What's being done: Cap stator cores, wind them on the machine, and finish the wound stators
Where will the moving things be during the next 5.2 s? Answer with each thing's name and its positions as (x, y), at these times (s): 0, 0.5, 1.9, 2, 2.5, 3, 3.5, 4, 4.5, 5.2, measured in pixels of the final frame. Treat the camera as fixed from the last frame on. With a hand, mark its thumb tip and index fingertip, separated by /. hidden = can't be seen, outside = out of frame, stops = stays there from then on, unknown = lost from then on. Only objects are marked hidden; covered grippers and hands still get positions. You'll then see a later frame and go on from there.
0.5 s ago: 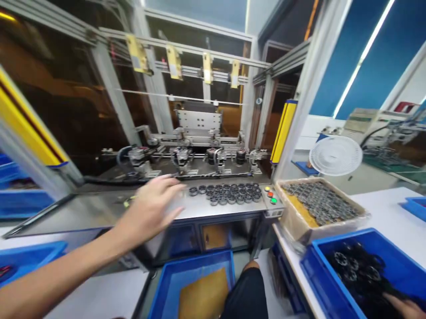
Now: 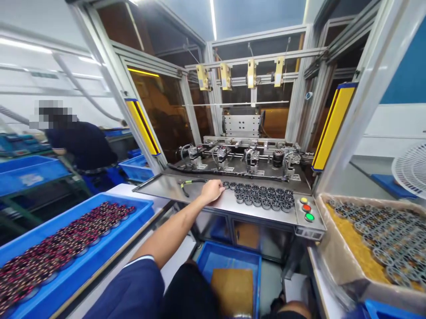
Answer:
left hand: (225, 190)/(222, 186) (353, 224)/(349, 214) unknown

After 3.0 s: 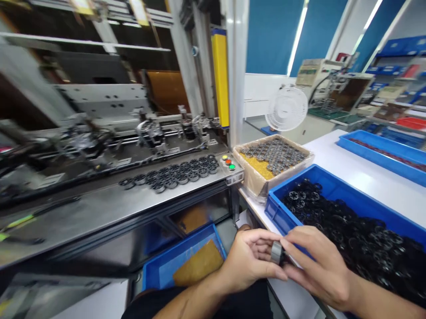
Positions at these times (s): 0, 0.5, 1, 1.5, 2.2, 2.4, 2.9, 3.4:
steel stator core: (276, 253) (300, 233) (255, 236) (247, 238) (266, 250) stops
black plastic end cap: (283, 256) (277, 240) (258, 234) (260, 234) (271, 247) stops
black plastic end cap: hidden hidden hidden (290, 236) (284, 249) (284, 250) (284, 251) (284, 254)
left hand: (290, 293)/(282, 242) (276, 236)/(280, 226) (277, 254)/(273, 221) (281, 262)/(275, 218) (293, 283)/(286, 236) (293, 284)/(286, 236) (292, 301)/(287, 239) (291, 300)/(288, 240)
right hand: (289, 264)/(281, 247) (318, 209)/(321, 207) (323, 208)/(323, 208) (292, 238)/(295, 241) (291, 253)/(284, 241) (294, 254)/(283, 246) (294, 255)/(283, 247) (292, 257)/(282, 248)

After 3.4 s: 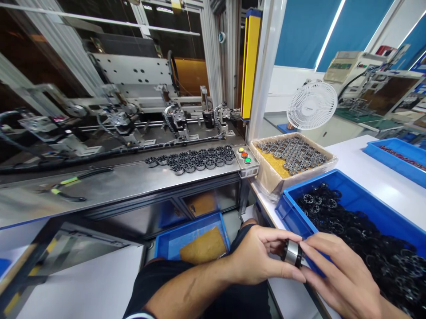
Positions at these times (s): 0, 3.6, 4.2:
steel stator core: (292, 253) (138, 164) (138, 164)
steel stator core: hidden (272, 246) (288, 264)
left hand: (306, 305)/(304, 243) (287, 302)/(289, 241) outside/(297, 251)
right hand: (307, 261)/(299, 250) (310, 267)/(297, 261) (307, 273)/(294, 260)

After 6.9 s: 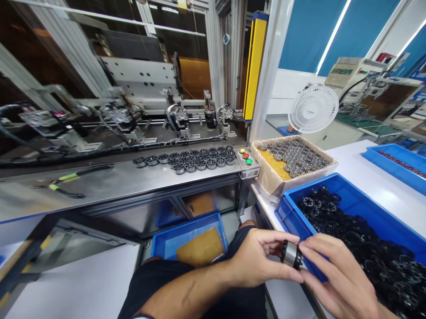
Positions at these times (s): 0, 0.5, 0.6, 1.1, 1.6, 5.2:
steel stator core: (290, 253) (291, 254) (291, 255) (289, 257) (289, 254) (160, 165)
left hand: (302, 291)/(300, 242) (304, 301)/(301, 244) (302, 307)/(301, 244) (300, 309)/(301, 249) (300, 302)/(300, 247) (290, 306)/(293, 243)

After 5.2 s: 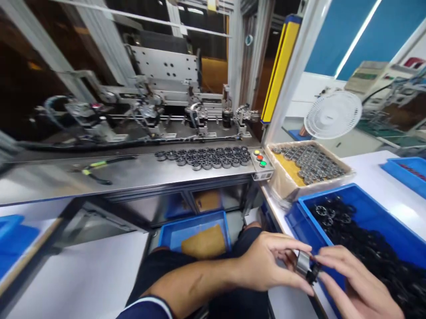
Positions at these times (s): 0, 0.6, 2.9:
steel stator core: (303, 263) (311, 265) (314, 270)
black plastic end cap: hidden (318, 270) (306, 266)
left hand: (316, 318)/(314, 253) (326, 318)/(323, 256) outside/(324, 260)

